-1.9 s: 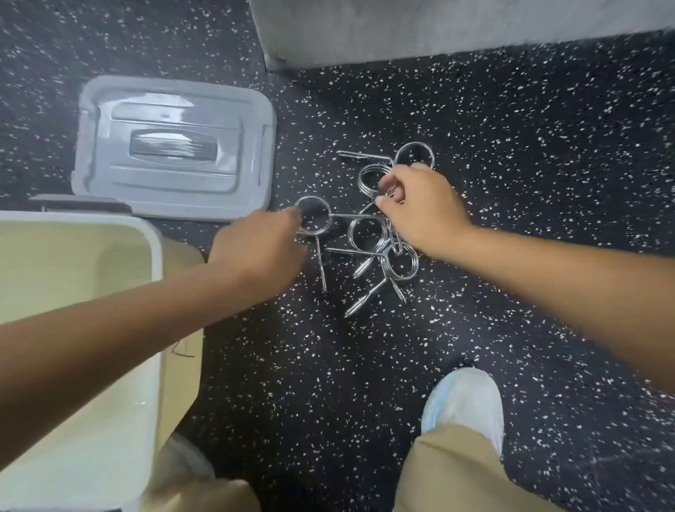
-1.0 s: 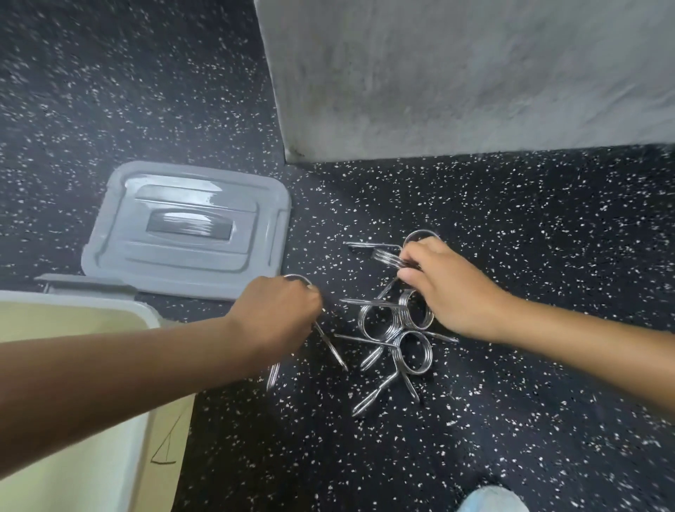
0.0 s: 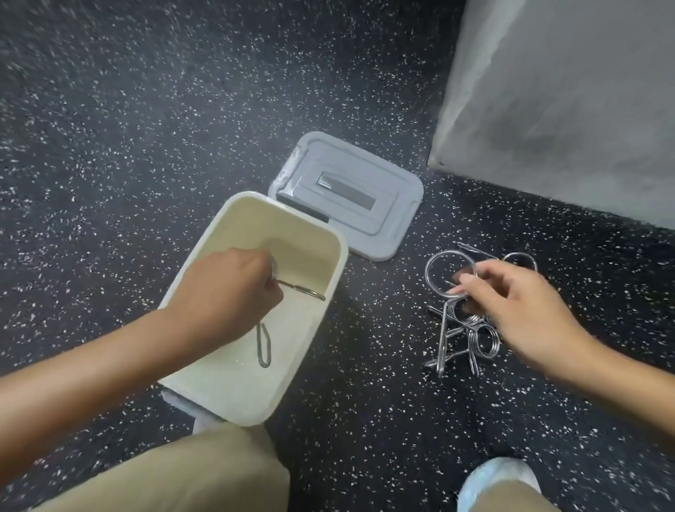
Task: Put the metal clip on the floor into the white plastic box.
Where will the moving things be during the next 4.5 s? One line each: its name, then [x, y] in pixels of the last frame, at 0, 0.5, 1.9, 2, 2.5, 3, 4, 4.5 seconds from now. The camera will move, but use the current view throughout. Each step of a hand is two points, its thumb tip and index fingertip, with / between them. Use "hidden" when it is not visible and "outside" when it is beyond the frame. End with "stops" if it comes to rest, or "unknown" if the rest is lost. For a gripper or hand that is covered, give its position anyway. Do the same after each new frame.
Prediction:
metal spring clip: [270, 290] [246, 320] [254, 334] stops
metal spring clip: [450, 285] [378, 258] [268, 270] [267, 268] [274, 262] stops
metal spring clip: [456, 322] [456, 322] [456, 322] [456, 322] [456, 322] [456, 322] [466, 311] [456, 321]
metal spring clip: [480, 345] [480, 345] [480, 345] [480, 345] [480, 345] [480, 345] [496, 353] [523, 379]
left hand: [271, 277]/[260, 282] [239, 311]/[235, 311] [270, 312]/[245, 321] [270, 311]/[247, 320] [287, 288]/[264, 303] [394, 285]/[361, 290] [497, 287]/[495, 284] [486, 308]/[483, 305]
right hand: [464, 275]/[454, 289] [383, 247]/[376, 262] [287, 260]/[275, 263] [288, 262]/[275, 264] [299, 220]/[301, 239] [524, 255]/[522, 277] [495, 350]/[501, 369] [527, 381]/[530, 395]

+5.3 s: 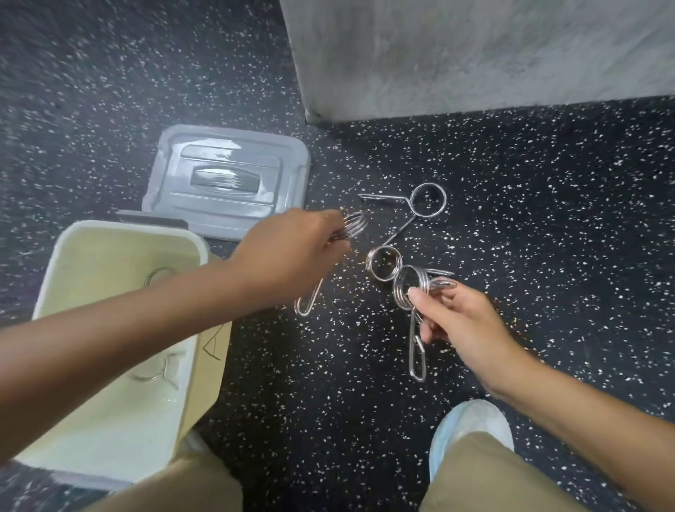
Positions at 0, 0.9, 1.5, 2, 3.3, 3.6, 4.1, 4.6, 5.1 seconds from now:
metal spring clip: [340, 234] [117, 325] [148, 372] [140, 378] [147, 385] stops
metal spring clip: [415, 299] [319, 316] [279, 326] [233, 307] [165, 289] [150, 293] [164, 293] stops
left hand: [349, 236]/[335, 241] [90, 329]/[107, 332] [123, 386]/[148, 379] [129, 380]/[137, 380] [98, 367]/[110, 379] [98, 352]/[109, 364] [117, 294]/[138, 307] [253, 249]/[261, 266] [368, 252]/[346, 274]
right hand: [410, 291]/[410, 307] [301, 312]/[316, 308] [270, 325]/[284, 345] [215, 305]/[235, 322] [176, 285]/[187, 281] [157, 289]/[166, 296] [175, 239]/[183, 251] [396, 201]/[388, 214] [415, 204]/[422, 212]

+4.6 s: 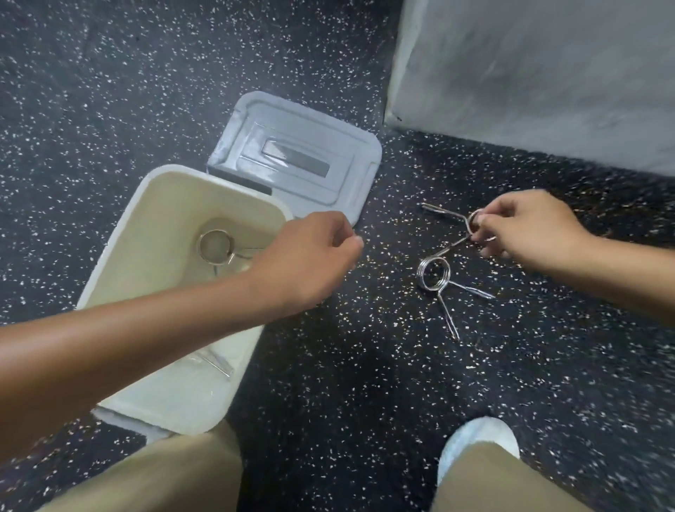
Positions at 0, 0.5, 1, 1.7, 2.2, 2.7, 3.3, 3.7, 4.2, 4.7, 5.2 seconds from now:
metal spring clip: [437, 279] [442, 277] [435, 277] [408, 263] [268, 232] [177, 286] [189, 317] [189, 307] [170, 301] stops
metal spring clip: [475, 226] [480, 223] [476, 225] [473, 228] [420, 233] [366, 234] [279, 181] [165, 228] [200, 251] [184, 258] [184, 258]
left hand: [361, 233]/[358, 250] [432, 259]/[405, 276] [416, 264]/[408, 271] [390, 246]/[372, 253] [235, 213]/[197, 240] [148, 273]/[119, 288] [144, 315]/[161, 320] [160, 311]/[164, 319] [178, 296]/[123, 327] [151, 258]/[125, 285] [137, 251]/[111, 283]
right hand: [483, 219]/[472, 229] [481, 225]/[484, 234] [475, 224]/[483, 237] [471, 228]/[476, 240] [416, 235]/[423, 245] [362, 235]/[370, 241] [284, 193]/[290, 193] [197, 225]/[196, 225] [232, 240]/[237, 252] [207, 183]/[213, 185] [288, 163]/[307, 145]

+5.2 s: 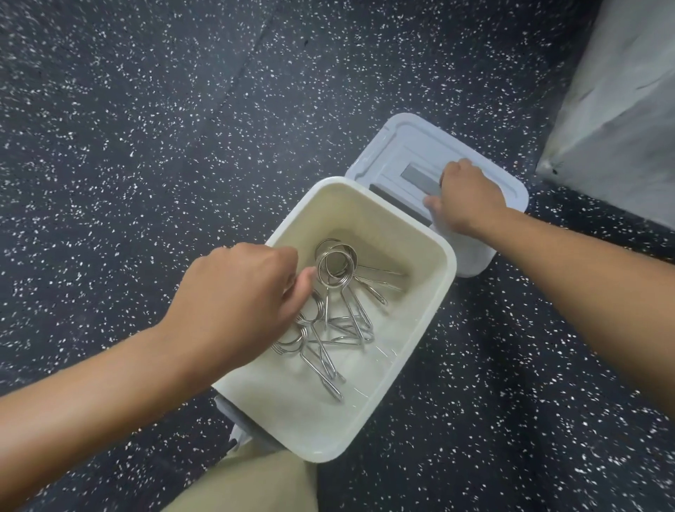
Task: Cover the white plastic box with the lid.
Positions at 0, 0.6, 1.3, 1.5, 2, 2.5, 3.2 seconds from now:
gray plastic lid: [436, 188] [439, 188] [430, 110] [393, 173] [330, 302] [326, 308] [326, 307]
left hand: [315, 265]/[276, 287] [308, 262]/[271, 284] [267, 212]/[239, 241] [204, 151]/[177, 204] [254, 240]/[240, 210] [280, 458]/[305, 353] [243, 398]/[304, 362]
right hand: [428, 194]/[450, 179] [437, 187]/[448, 168] [455, 117]/[481, 97] [417, 157]/[440, 149] [336, 270]/[347, 271] [356, 247]/[356, 216] [388, 223]/[401, 226]

